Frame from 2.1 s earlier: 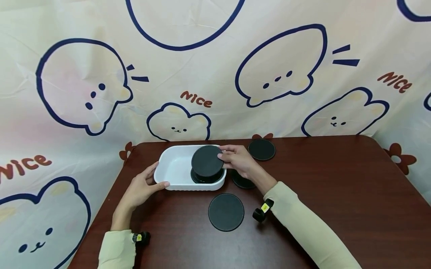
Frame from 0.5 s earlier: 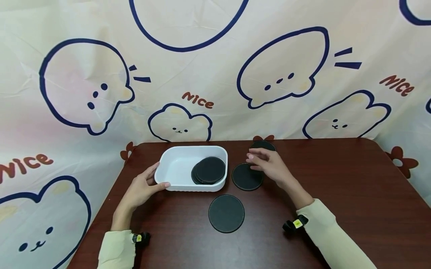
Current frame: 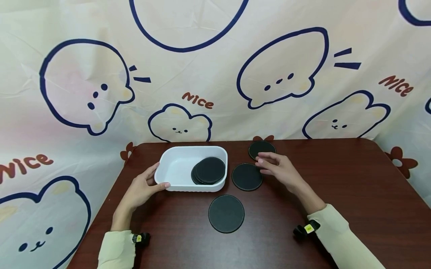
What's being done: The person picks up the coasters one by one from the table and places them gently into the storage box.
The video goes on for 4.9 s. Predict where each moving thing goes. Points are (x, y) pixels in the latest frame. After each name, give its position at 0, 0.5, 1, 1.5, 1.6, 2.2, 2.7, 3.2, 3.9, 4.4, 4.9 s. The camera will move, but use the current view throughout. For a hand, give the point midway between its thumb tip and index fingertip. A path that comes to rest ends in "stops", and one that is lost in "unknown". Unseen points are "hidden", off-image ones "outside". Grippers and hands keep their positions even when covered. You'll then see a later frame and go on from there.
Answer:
round black coaster: (247, 177) (247, 177) (247, 177) (247, 177) (248, 177) (249, 179) (250, 177) (251, 178) (254, 179) (251, 173) (250, 168)
right hand: (255, 157) (260, 160) (255, 164) (246, 168) (244, 170) (246, 171) (248, 169) (250, 168) (253, 168) (253, 162) (254, 158)

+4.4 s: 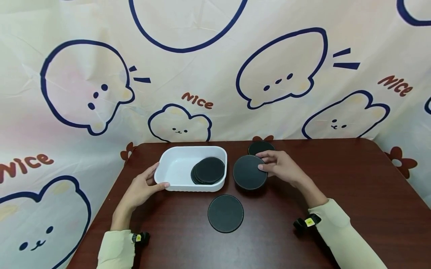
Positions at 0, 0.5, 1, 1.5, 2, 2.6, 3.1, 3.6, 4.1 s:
round black coaster: (250, 173) (249, 168) (247, 166) (245, 167) (234, 164) (219, 164) (210, 163) (203, 162) (202, 163)
right hand: (253, 162) (253, 158) (253, 156) (251, 157) (240, 155) (225, 155) (216, 154) (208, 154) (206, 154)

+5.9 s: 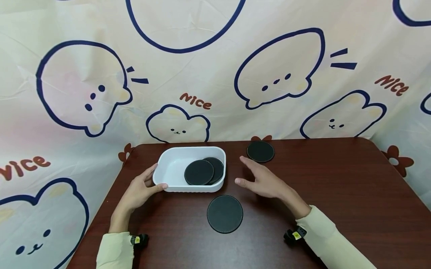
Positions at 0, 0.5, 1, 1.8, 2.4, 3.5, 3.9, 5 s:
round black coaster: (225, 214) (225, 214) (225, 214) (226, 213) (229, 213) (226, 209) (226, 202) (216, 173)
right hand: (234, 169) (228, 189) (221, 199) (221, 205) (224, 199) (225, 194) (227, 188) (221, 161)

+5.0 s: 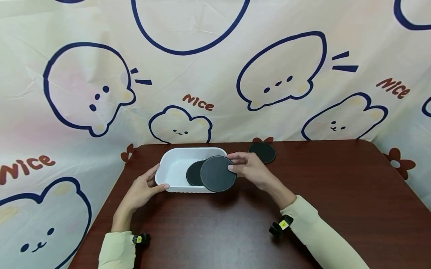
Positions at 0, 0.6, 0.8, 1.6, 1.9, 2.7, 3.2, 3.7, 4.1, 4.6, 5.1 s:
round black coaster: (218, 173) (211, 165) (209, 162) (202, 162) (203, 162) (204, 166) stops
right hand: (223, 162) (217, 155) (215, 153) (207, 153) (207, 153) (205, 156) (212, 153) (225, 155) (237, 153) (254, 147) (260, 145)

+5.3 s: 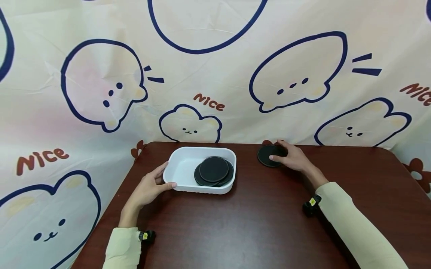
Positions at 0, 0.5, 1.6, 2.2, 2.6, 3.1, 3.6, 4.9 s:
round black coaster: (271, 155) (271, 158) (274, 165) (273, 166) (271, 165) (267, 163) (265, 164) (249, 162)
right hand: (269, 148) (267, 153) (275, 157) (274, 156) (272, 155) (269, 153) (267, 153) (254, 151)

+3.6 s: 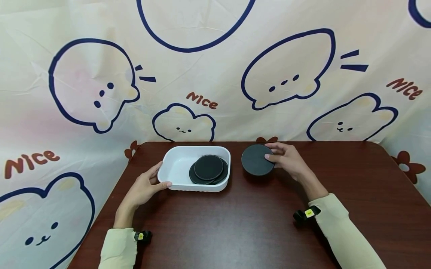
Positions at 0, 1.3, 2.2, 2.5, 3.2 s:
round black coaster: (258, 160) (243, 159) (226, 157) (220, 159) (211, 161)
right hand: (261, 150) (248, 149) (232, 148) (226, 150) (217, 151)

